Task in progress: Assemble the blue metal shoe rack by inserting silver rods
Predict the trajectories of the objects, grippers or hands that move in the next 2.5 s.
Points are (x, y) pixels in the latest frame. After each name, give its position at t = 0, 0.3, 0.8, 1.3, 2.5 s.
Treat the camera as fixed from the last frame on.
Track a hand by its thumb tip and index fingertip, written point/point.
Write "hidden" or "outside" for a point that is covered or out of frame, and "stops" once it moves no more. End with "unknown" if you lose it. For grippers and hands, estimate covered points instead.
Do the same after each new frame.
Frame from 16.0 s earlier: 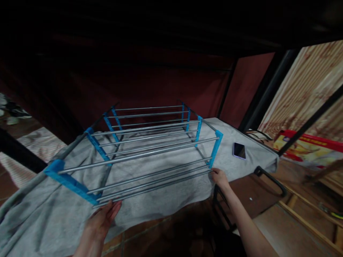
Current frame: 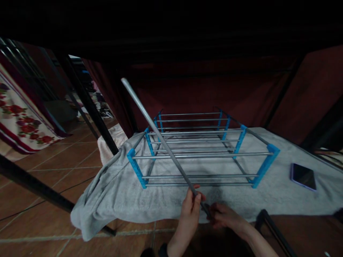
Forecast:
silver metal rod: (169, 151) (191, 143) (226, 189) (208, 193) (200, 194)
left hand: (199, 196)/(199, 190) (200, 199)/(201, 191) (191, 199)/(197, 194) (175, 198)/(182, 196) (162, 195)/(167, 195)
right hand: (210, 214)/(208, 215) (214, 210)/(210, 209) (231, 193)/(226, 187) (244, 192)/(244, 190) (255, 195)/(259, 193)

